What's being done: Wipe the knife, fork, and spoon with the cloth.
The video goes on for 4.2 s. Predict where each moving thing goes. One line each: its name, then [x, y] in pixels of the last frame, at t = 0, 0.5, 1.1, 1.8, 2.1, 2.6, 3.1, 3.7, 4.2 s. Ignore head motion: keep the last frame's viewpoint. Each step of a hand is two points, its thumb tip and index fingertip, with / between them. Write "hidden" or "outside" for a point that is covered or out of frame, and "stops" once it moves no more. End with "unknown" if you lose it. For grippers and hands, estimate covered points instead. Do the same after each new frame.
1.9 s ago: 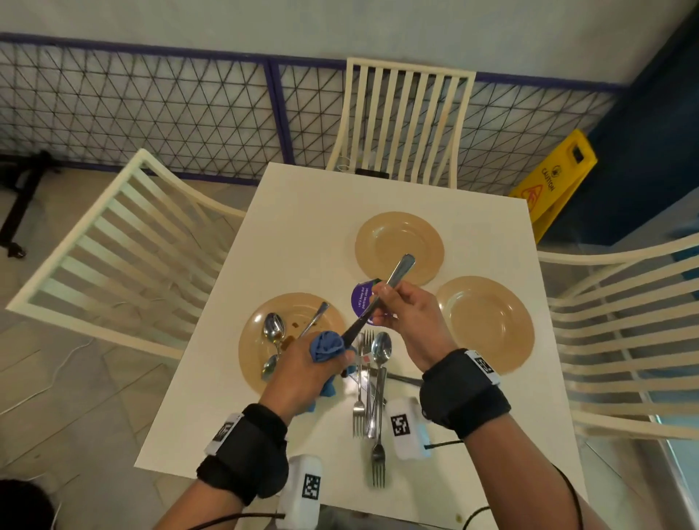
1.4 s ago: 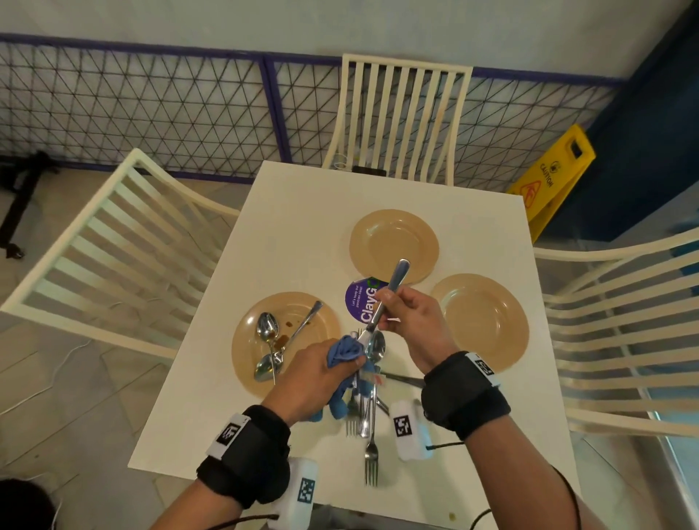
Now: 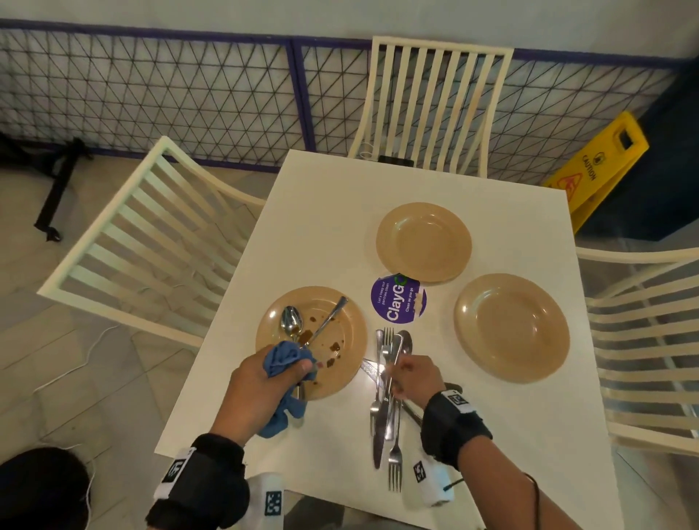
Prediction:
blue cloth: [287, 377] [245, 385] [239, 370] [294, 324] [337, 309] [372, 332] [378, 348] [400, 363] [355, 393]
steel spoon: [294, 337] [294, 337] [285, 347] [323, 369] [359, 348] [405, 358] [406, 342] [428, 326] [424, 340]
left hand: [306, 362]/[300, 357] [260, 352]/[258, 353] [245, 356]/[250, 355] [295, 322]/[296, 304] [336, 293]/[339, 292] [375, 296]/[381, 304] [398, 339]/[404, 354] [412, 372]/[408, 387] [363, 385]/[359, 396]
right hand: [387, 367]/[391, 379] [376, 347]/[383, 348] [296, 371]/[304, 380] [331, 370]/[324, 379] [373, 370]/[358, 381] [410, 373]/[395, 387] [411, 332]/[399, 333] [444, 290]/[433, 298] [455, 309]/[445, 306]

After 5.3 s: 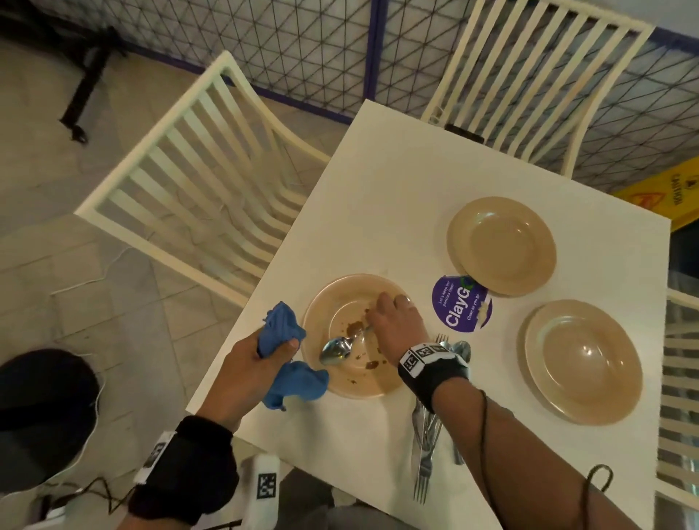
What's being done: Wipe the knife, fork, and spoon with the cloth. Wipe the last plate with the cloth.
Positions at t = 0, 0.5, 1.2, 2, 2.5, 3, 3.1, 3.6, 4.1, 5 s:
blue cloth: [287, 358] [301, 343] [438, 345] [471, 380] [499, 386] [525, 394] [526, 429] [510, 480] [382, 404] [343, 347]
steel spoon: [362, 332] [386, 336] [517, 425] [579, 467] [597, 429] [603, 404] [637, 414] [596, 423] [484, 428] [462, 387]
left hand: [297, 339]/[292, 344] [299, 317]/[308, 321] [449, 317]/[450, 315] [491, 327]/[489, 330] [523, 387]/[512, 404] [549, 400]/[534, 418] [545, 437]/[531, 449] [524, 459]/[520, 474] [397, 389]/[389, 397] [331, 403]/[353, 361]
right hand: [384, 332]/[373, 317] [402, 340]/[397, 343] [474, 397]/[475, 405] [524, 434]/[520, 441] [542, 373]/[526, 368] [550, 348]/[534, 361] [595, 341]/[580, 347] [590, 374]/[579, 367] [482, 381]/[480, 375] [398, 358]/[415, 349]

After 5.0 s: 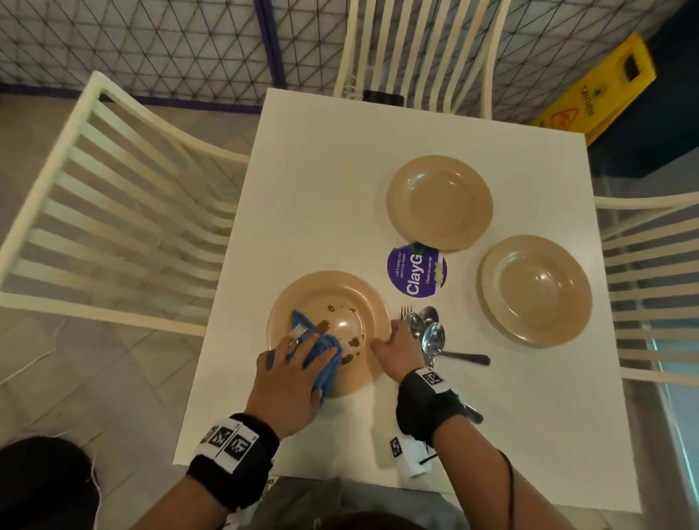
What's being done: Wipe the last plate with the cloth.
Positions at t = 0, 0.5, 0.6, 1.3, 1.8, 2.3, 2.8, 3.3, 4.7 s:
blue cloth: [313, 350] [295, 324] [305, 310] [369, 299] [426, 335] [419, 326] [463, 330] [496, 313] [484, 287]
tan plate with food stains: [329, 333] [322, 325] [328, 323] [411, 308] [440, 310] [447, 301] [434, 292] [452, 294] [462, 322]
left hand: [317, 407]/[327, 360] [293, 353]/[303, 311] [298, 332]/[309, 295] [362, 347]/[377, 311] [420, 373]/[450, 335] [416, 364]/[448, 329] [457, 375]/[494, 331] [494, 367]/[528, 310] [478, 333]/[512, 268]
right hand: [371, 342]/[385, 328] [365, 353]/[364, 315] [369, 353]/[369, 315] [463, 348]/[470, 295] [497, 354]/[507, 295] [498, 354]/[516, 290] [481, 357]/[480, 298] [521, 328]/[507, 293] [547, 338]/[530, 307]

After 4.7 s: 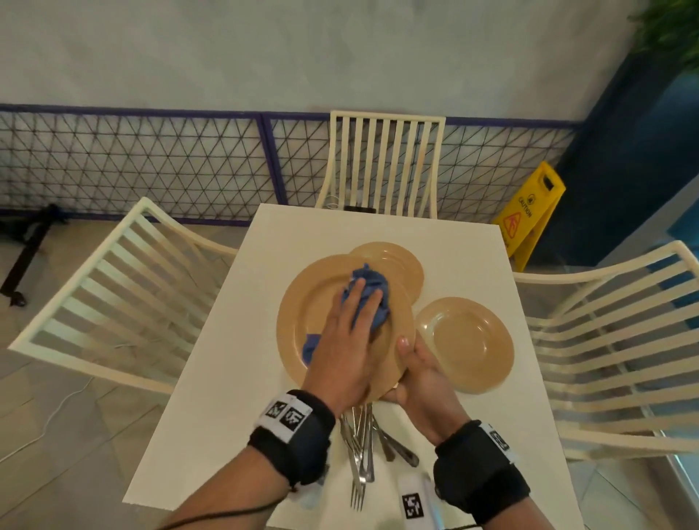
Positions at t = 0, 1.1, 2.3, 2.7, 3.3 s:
blue cloth: [360, 304] [375, 348] [316, 313] [345, 325] hidden
tan plate with food stains: [346, 329] [363, 330] hidden hidden hidden
left hand: [365, 342]/[372, 288] [366, 393]/[394, 351] [306, 337]/[323, 306] [340, 361]/[367, 343] unknown
right hand: [402, 337]/[389, 315] [419, 320]/[402, 306] unknown

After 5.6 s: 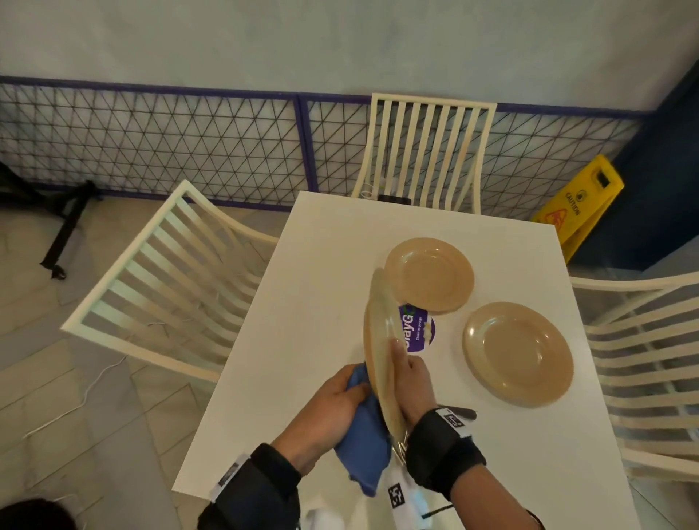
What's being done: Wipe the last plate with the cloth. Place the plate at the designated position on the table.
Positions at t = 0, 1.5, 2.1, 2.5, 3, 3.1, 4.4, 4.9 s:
blue cloth: [364, 435] [251, 434] stops
tan plate with food stains: [386, 361] hidden hidden hidden [298, 301] stops
tan plate: [429, 275] [429, 275] [429, 275] [429, 275] [429, 275] [429, 275] [430, 235] [429, 236]

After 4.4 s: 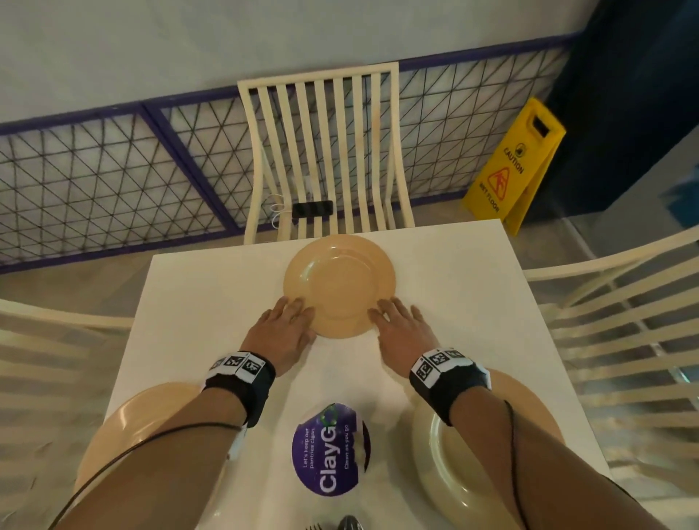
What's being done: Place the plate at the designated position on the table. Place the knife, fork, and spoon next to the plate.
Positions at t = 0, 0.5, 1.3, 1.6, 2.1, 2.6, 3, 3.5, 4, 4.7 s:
steel spoon: outside outside outside outside outside outside outside [161, 365] [181, 361] [173, 367]
tan plate: [486, 450] [483, 444] [504, 408] [513, 405] stops
left hand: [308, 332]/[310, 309] outside/[456, 529] [487, 485]/[499, 456] [363, 514]/[366, 485] outside outside outside [112, 374]/[111, 371] [133, 365]/[138, 363] [178, 506]/[192, 493]
right hand: [385, 337]/[372, 307] outside/[493, 517] outside/[533, 508] outside outside outside [254, 517]/[250, 499] [210, 363]/[211, 356] [230, 365]/[227, 357] [312, 483]/[312, 476]

